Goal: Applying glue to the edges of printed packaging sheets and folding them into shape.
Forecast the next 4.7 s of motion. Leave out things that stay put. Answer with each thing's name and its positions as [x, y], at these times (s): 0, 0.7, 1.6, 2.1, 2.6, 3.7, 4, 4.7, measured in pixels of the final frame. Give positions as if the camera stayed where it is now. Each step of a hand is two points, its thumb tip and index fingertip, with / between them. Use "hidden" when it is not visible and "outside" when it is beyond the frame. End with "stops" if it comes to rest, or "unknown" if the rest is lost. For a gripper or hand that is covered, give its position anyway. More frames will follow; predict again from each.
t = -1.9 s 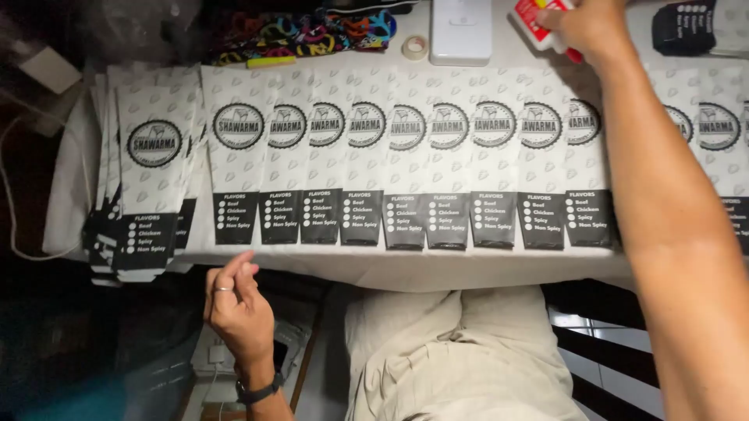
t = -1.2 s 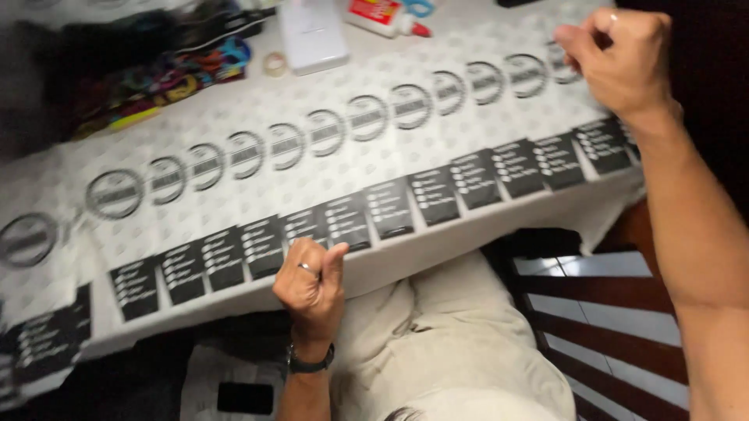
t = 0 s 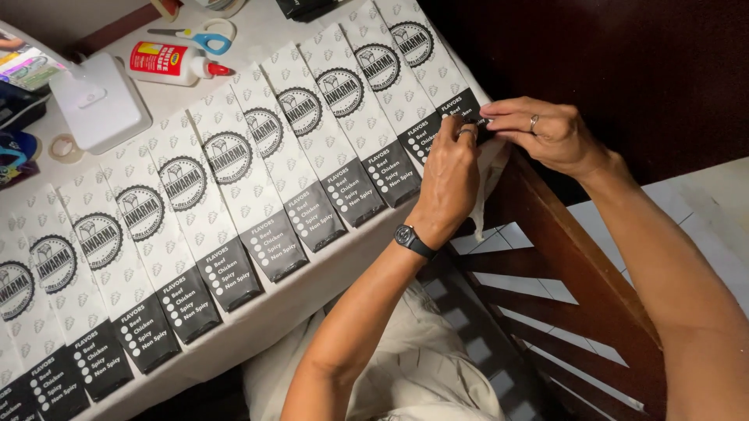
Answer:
left hand: [480, 156]/[477, 135] [485, 151]/[472, 146] [461, 144]/[466, 147] [504, 142]/[464, 137] [467, 157]/[474, 137] [434, 172]/[432, 167] stops
right hand: [491, 128]/[482, 125] [495, 124]/[491, 128] [480, 128]/[495, 106] [485, 118]/[496, 107] [492, 108]/[491, 109] [449, 157]/[446, 155] stops

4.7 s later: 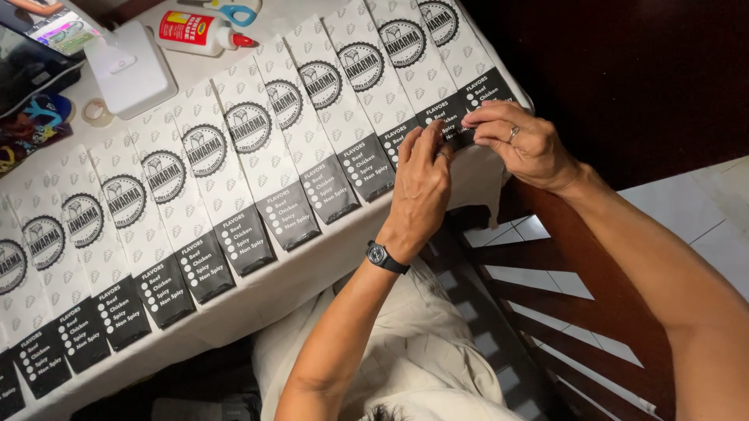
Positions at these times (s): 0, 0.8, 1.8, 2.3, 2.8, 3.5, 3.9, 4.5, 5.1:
left hand: [449, 152]/[445, 150] [446, 153]/[438, 147] [442, 147]/[443, 142] [398, 180]/[393, 172] [412, 178]/[405, 177] [411, 172]/[404, 174] [408, 177]/[401, 172] [402, 173]/[405, 170] [360, 201]/[355, 190]
right hand: [471, 137]/[471, 137] [456, 131]/[468, 120] [454, 126]/[466, 118] [433, 156]/[429, 143] [422, 171]/[419, 166] [424, 161]/[435, 161] [412, 154]/[425, 146] [416, 145]/[415, 143] [375, 190]/[370, 183]

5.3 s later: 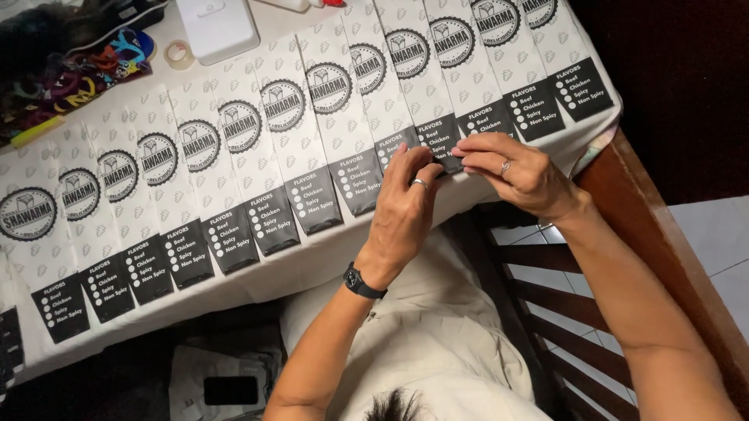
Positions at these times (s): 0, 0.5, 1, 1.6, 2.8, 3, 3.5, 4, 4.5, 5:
left hand: [438, 174]/[436, 166] [451, 176]/[444, 175] [443, 173]/[432, 178] [439, 175]/[437, 175] [392, 199]/[394, 187] [397, 189]/[398, 187] [400, 185]/[395, 186] stops
right hand: [461, 166]/[459, 160] [470, 169]/[468, 163] [464, 159]/[477, 162] [462, 150]/[467, 146] [419, 185]/[416, 175] [419, 183]/[415, 174] [419, 184]/[417, 179] [422, 183]/[421, 177] [424, 184]/[428, 179] [419, 173]/[424, 167]

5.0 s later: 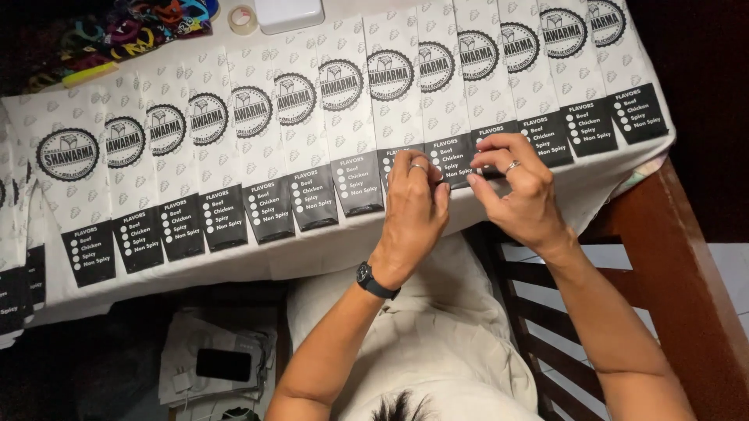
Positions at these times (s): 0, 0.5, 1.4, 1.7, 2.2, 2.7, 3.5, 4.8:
black and white shawarma wrapper: [393, 101] [393, 101] [393, 101] [394, 100] [393, 100] [390, 103] [391, 104] [376, 103]
left hand: [443, 186]/[437, 183] [461, 180]/[442, 178] [412, 206]/[419, 193] [397, 196]/[398, 188] [400, 198]/[395, 193] [404, 200]/[394, 196] [392, 197]/[387, 192] [333, 217]/[335, 209]
right hand: [469, 171]/[476, 165] [466, 171]/[468, 158] [471, 168]/[461, 162] [418, 195]/[417, 189] [418, 197]/[421, 194] [422, 197]/[428, 195] [413, 186]/[420, 179] [359, 205]/[355, 203]

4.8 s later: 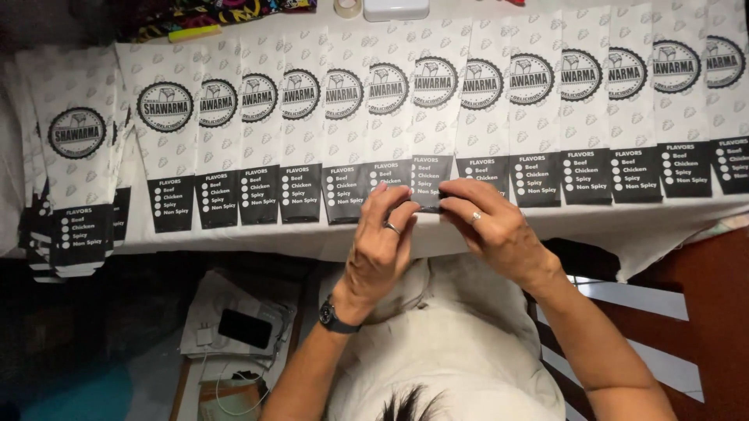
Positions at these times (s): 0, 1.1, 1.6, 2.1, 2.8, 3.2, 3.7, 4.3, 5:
right hand: [440, 206]/[438, 203] [437, 209]/[428, 200] [452, 211]/[442, 202] [449, 212]/[446, 204] [453, 215]/[455, 214] [451, 210]/[454, 208] [451, 204]/[460, 208] [452, 203]/[450, 196] [435, 204]/[446, 196]

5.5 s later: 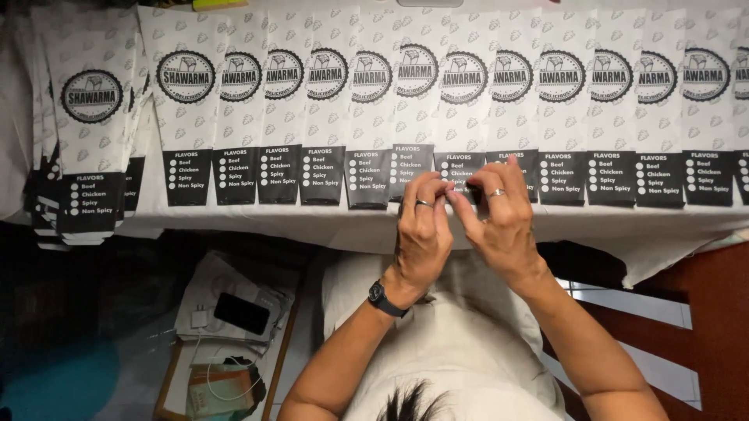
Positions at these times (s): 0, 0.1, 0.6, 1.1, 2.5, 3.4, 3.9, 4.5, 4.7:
left hand: [441, 192]/[445, 184] [441, 191]/[448, 184] [383, 199]/[391, 188] [395, 199]/[400, 196] [403, 196]/[394, 200] [397, 190]/[393, 190] [400, 193]/[394, 188] [369, 217]/[375, 219] [343, 208]/[342, 204]
right hand: [452, 191]/[469, 182] [464, 187]/[471, 183] [426, 198]/[421, 194] [423, 192]/[423, 194] [430, 197]/[436, 200] [424, 197]/[437, 195] [429, 199]/[435, 198] [439, 195]/[427, 191] [379, 207]/[375, 202]

